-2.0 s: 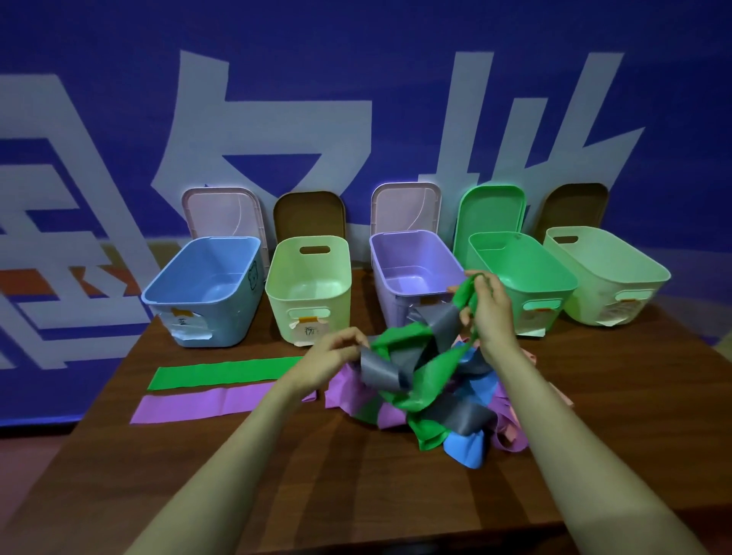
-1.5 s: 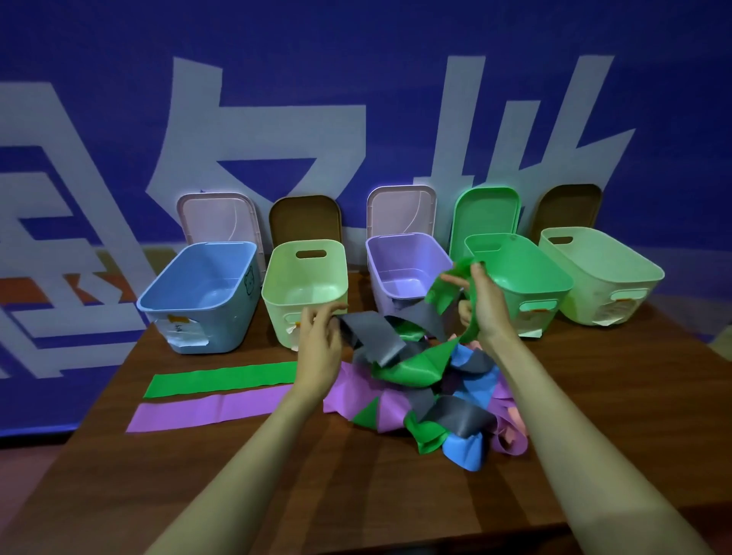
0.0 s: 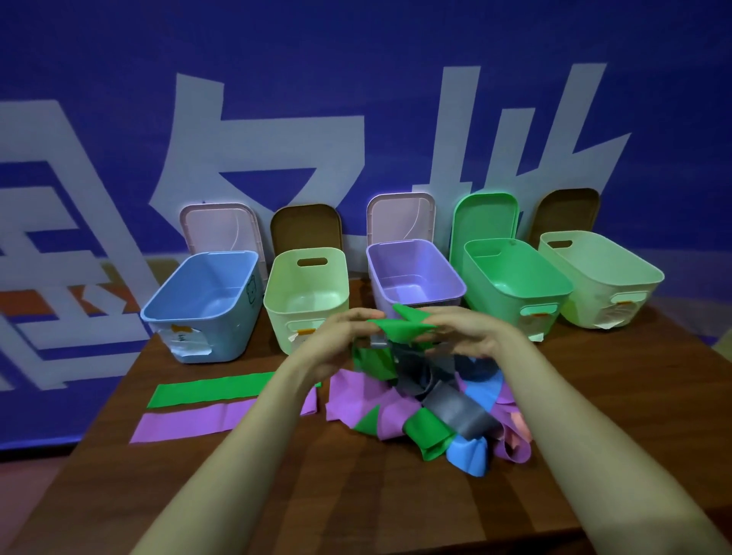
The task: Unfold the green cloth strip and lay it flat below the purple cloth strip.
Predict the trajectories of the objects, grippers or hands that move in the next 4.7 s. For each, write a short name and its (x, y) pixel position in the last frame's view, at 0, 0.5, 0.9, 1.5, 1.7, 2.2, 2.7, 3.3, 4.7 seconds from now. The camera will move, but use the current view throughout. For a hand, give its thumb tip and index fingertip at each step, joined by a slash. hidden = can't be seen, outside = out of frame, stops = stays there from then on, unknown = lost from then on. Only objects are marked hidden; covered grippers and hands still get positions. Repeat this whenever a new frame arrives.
green cloth strip: (395, 334) (366, 354) (378, 361) (385, 359) (380, 361) (380, 320) (383, 312) (387, 271) (278, 364)
gray cloth strip: (412, 366) (405, 359) (438, 302) (440, 311) (446, 265) (462, 398) (467, 387) stops
left hand: (381, 335)/(387, 320) (361, 330)/(364, 320) (342, 332)/(348, 329) (362, 331)/(371, 328) (358, 333)/(367, 334) (361, 281)/(372, 263) (357, 272)/(340, 250) (393, 285)/(387, 268) (207, 386)/(210, 374)
right hand: (415, 325)/(404, 316) (399, 373)/(420, 360) (461, 287)/(468, 290) (455, 292)/(457, 295) (478, 256)/(474, 250) (446, 345)/(462, 349) (381, 296)/(388, 259) (381, 198)/(378, 199) (358, 326)/(352, 328)

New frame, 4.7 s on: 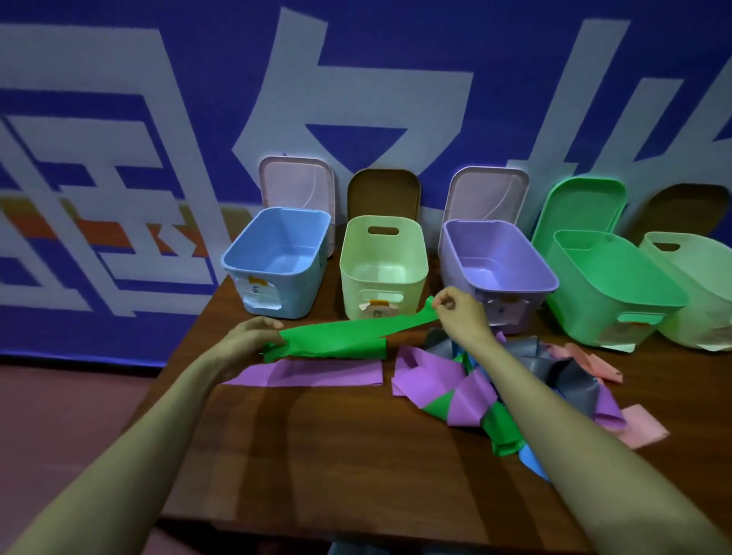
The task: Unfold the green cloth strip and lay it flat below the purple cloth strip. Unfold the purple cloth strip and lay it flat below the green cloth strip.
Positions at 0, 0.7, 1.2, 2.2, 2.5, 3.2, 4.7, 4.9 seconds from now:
green cloth strip: (349, 332) (299, 339) (298, 344) stops
green cloth strip: (439, 406) (439, 406) (439, 406) (439, 406) (439, 406) (439, 406) (477, 359) (414, 338)
purple cloth strip: (440, 383) (440, 383) (440, 383) (440, 383) (440, 383) (479, 389) (513, 340) (528, 352)
left hand: (282, 342)/(285, 331) (239, 330)/(220, 326) (236, 336)/(221, 332) (398, 359)/(392, 344) (468, 409)/(460, 370) (476, 364)/(478, 365) (436, 335)/(442, 336) (372, 327)/(381, 318)
right hand: (438, 306)/(432, 307) (372, 333)/(375, 334) (370, 342)/(371, 335) (456, 357)/(456, 339) (502, 415)/(507, 376) (498, 368)/(487, 369) (536, 331)/(528, 326) (565, 345)/(551, 338)

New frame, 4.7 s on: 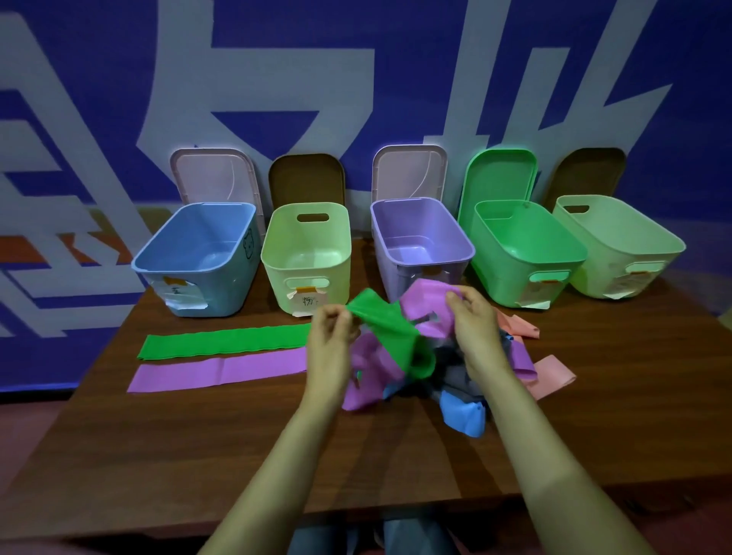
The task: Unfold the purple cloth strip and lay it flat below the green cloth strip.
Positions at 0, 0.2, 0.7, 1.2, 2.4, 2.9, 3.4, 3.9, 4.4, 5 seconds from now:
green cloth strip: (395, 332) (335, 319) (390, 371) (385, 346) (339, 334) (358, 340) (358, 340) (344, 319) (346, 329) (352, 283)
purple cloth strip: (426, 309) (444, 319) (428, 314) (424, 309) (413, 380) (420, 373) (426, 364) stops
left hand: (348, 313)/(352, 313) (287, 313)/(292, 303) (390, 396)/(371, 352) (389, 346)/(388, 342) (324, 297)/(327, 295) (332, 277)/(343, 271) (315, 262)/(320, 262) (314, 316)/(308, 295) (348, 265)/(350, 267) (340, 345)/(339, 340)
right hand: (447, 298)/(438, 294) (476, 308)/(464, 303) (452, 297)/(442, 294) (442, 288)/(431, 286) (388, 333)/(385, 329) (415, 332)/(398, 314) (366, 289)/(363, 291) (378, 268)/(368, 261) (363, 264)/(355, 252) (360, 210)/(362, 203)

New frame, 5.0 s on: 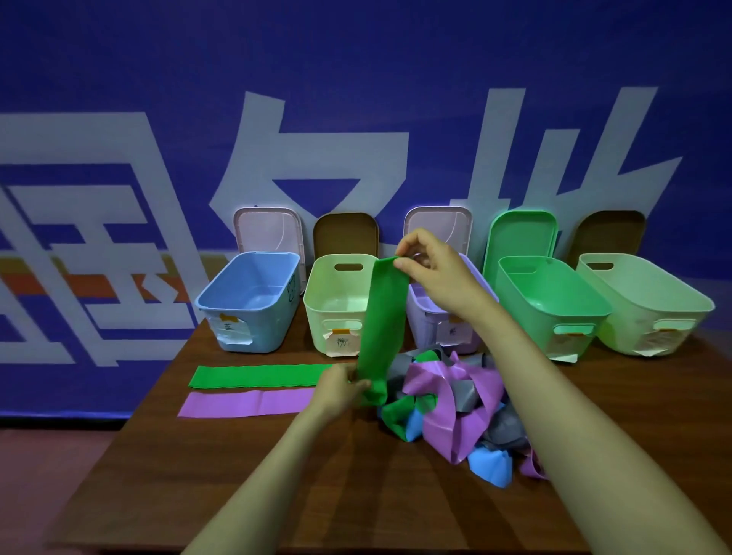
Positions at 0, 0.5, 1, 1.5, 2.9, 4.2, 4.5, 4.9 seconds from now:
green cloth strip: (383, 326) (399, 334) (383, 332) (379, 341) (266, 359) (266, 373) stops
left hand: (371, 383)/(371, 378) (351, 397)/(342, 390) (315, 378)/(318, 372) (305, 356)/(312, 348) (198, 370)/(200, 360) (337, 369)/(330, 354) (422, 403)/(415, 370) (440, 406)/(436, 401)
right hand: (396, 262)/(398, 257) (440, 262)/(427, 257) (461, 280)/(447, 275) (458, 299)/(448, 293) (342, 364)/(332, 367) (386, 364)/(382, 349) (455, 400)/(462, 364) (468, 426)/(473, 409)

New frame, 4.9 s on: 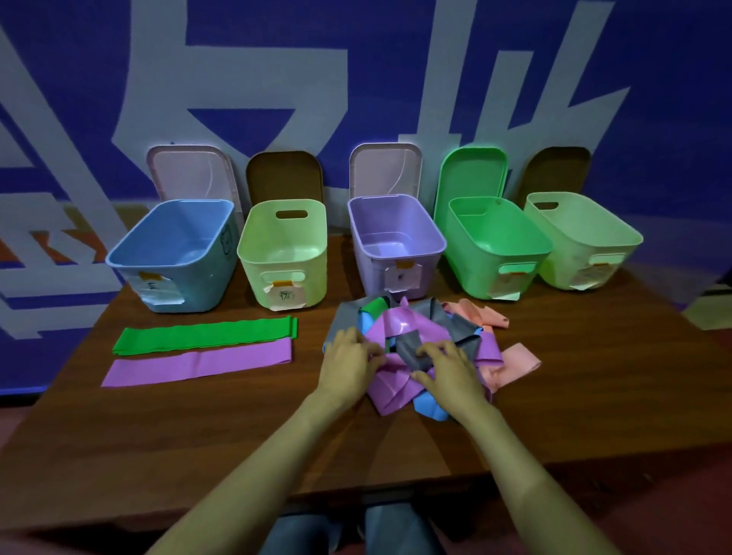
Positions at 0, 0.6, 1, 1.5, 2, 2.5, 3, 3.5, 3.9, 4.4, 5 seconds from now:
purple cloth strip: (400, 355) (410, 326) (428, 290) (380, 246) (367, 223) (348, 225) (346, 231) (307, 281) (260, 333) (205, 356) (188, 355)
left hand: (385, 353)/(382, 347) (394, 274)/(401, 273) (385, 270)/(387, 276) (363, 236)/(362, 239) (348, 185)/(341, 179) (375, 185)/(351, 164) (333, 265)/(335, 270) (280, 322)/(288, 309) (207, 350)/(198, 347) (155, 362)/(150, 360) (119, 372)/(99, 359)
right hand: (413, 369)/(419, 351) (420, 299)/(423, 295) (432, 248)/(425, 255) (392, 156)/(391, 151) (368, 180)/(369, 151) (350, 130)/(345, 130) (398, 145)/(392, 135) (392, 221)/(388, 215) (363, 292)/(351, 277) (302, 320)/(285, 306) (281, 346)/(283, 328)

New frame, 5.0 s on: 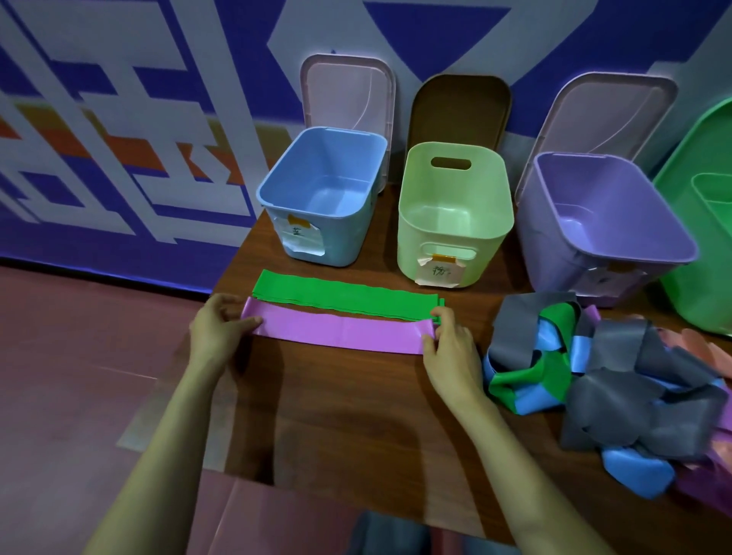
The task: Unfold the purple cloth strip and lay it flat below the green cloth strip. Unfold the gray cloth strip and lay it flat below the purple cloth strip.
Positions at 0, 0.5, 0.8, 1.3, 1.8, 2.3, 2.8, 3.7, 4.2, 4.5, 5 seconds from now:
purple cloth strip: (340, 331) (339, 331) (343, 332) (353, 350) stops
gray cloth strip: (635, 400) (635, 400) (635, 400) (635, 400) (618, 416) (675, 360) (725, 258) outside (676, 209) (626, 254) (622, 258)
left hand: (260, 321)/(243, 303) (265, 321)/(241, 312) (261, 334)/(260, 341) (480, 383)/(470, 365) (616, 425)/(586, 382) (657, 319)/(663, 322) (686, 265)/(674, 234) (591, 230)/(587, 192) (515, 247)/(532, 250) (539, 237)/(542, 259) (517, 281)/(513, 261)
right hand: (431, 335)/(434, 312) (427, 342)/(433, 320) (425, 371)/(429, 352) (518, 380)/(511, 361) (640, 424)/(647, 409) (693, 371)/(720, 340) outside outside outside outside outside

